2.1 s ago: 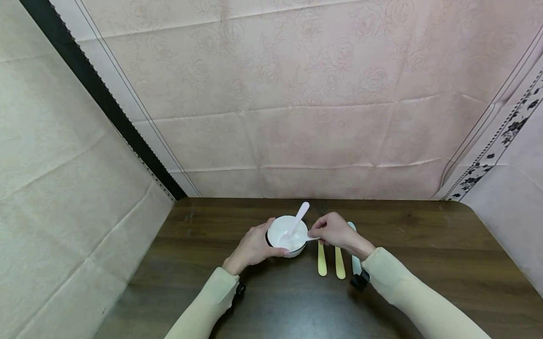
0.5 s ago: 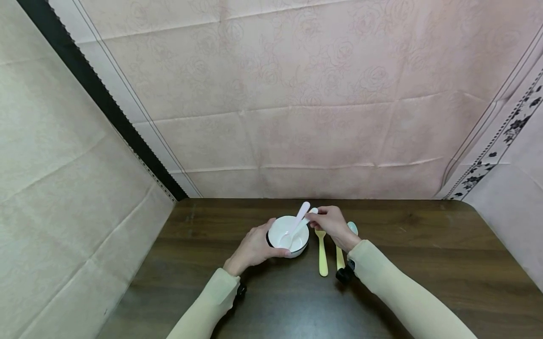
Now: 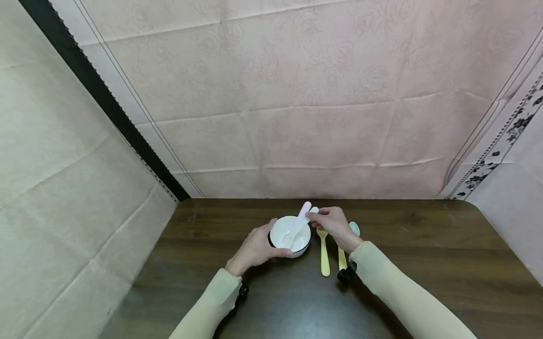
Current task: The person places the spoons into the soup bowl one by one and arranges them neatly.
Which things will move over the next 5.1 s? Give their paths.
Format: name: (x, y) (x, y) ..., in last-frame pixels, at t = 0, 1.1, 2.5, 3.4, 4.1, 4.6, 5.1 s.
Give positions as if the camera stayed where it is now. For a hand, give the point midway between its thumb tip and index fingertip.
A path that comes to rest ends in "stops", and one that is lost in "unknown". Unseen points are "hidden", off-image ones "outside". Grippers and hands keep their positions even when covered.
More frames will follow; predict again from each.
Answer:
light blue plastic spoon: (356, 233) (356, 233) (356, 233) (356, 233) (356, 233) (371, 255) (373, 257)
right hand: (306, 215) (333, 231) (350, 247) (355, 255) (357, 262) (358, 266) (361, 272)

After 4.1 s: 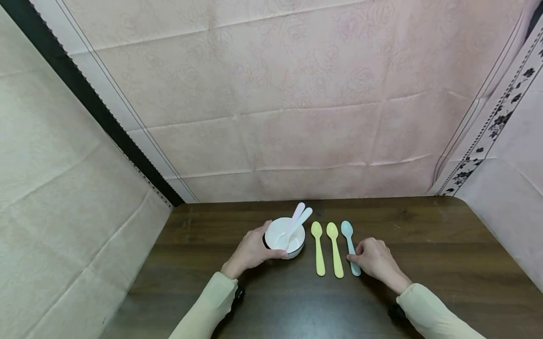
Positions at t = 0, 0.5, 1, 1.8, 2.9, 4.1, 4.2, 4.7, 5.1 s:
light blue plastic spoon: (351, 249) (352, 249) (353, 251) (353, 250) (354, 239) (331, 235) (328, 234) (320, 237) (312, 240)
right hand: (351, 261) (352, 265) (355, 270) (357, 272) (360, 254) (341, 243) (339, 243) (330, 245) (322, 245)

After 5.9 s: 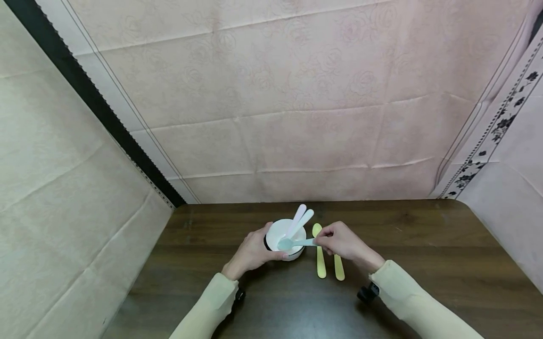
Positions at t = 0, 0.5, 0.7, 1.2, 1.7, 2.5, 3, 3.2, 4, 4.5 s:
light blue plastic spoon: (303, 243) (300, 242) (300, 239) (299, 237) (298, 234) stops
right hand: (313, 244) (310, 241) (310, 239) (310, 234) (309, 230) (305, 226) (305, 228) (306, 230) (309, 237) (314, 243)

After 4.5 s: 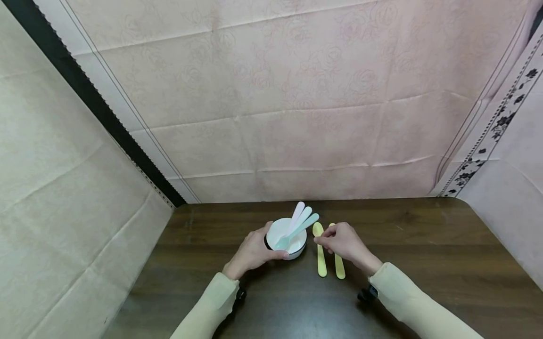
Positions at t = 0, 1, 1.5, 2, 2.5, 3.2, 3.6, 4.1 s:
right hand: (315, 242) (327, 253) (331, 258) (335, 259) (335, 262) (335, 266) stops

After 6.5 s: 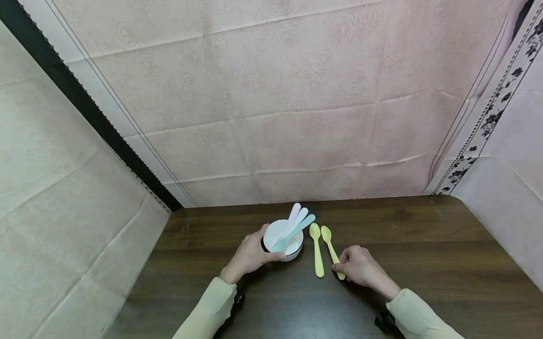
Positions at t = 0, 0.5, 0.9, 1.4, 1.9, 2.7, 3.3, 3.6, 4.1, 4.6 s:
yellow plastic spoon: (333, 252) (331, 248) (329, 243) (322, 243) (309, 248) (299, 250) (296, 243) (296, 240) (294, 237) (293, 235)
right hand: (336, 269) (334, 266) (332, 263) (325, 262) (315, 264) (308, 254) (306, 243) (307, 235) (306, 228) (305, 222)

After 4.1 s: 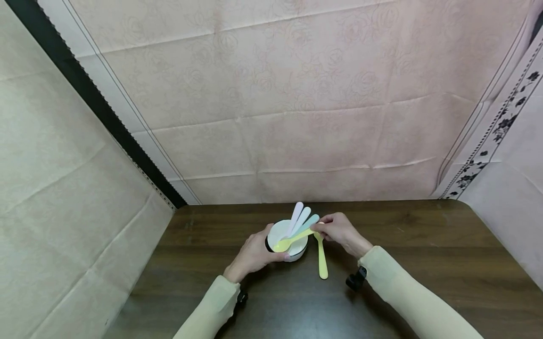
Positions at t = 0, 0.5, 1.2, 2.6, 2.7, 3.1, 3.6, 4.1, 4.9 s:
right hand: (311, 228) (309, 223) (323, 226) (323, 260) (323, 263) (322, 266) (322, 269) stops

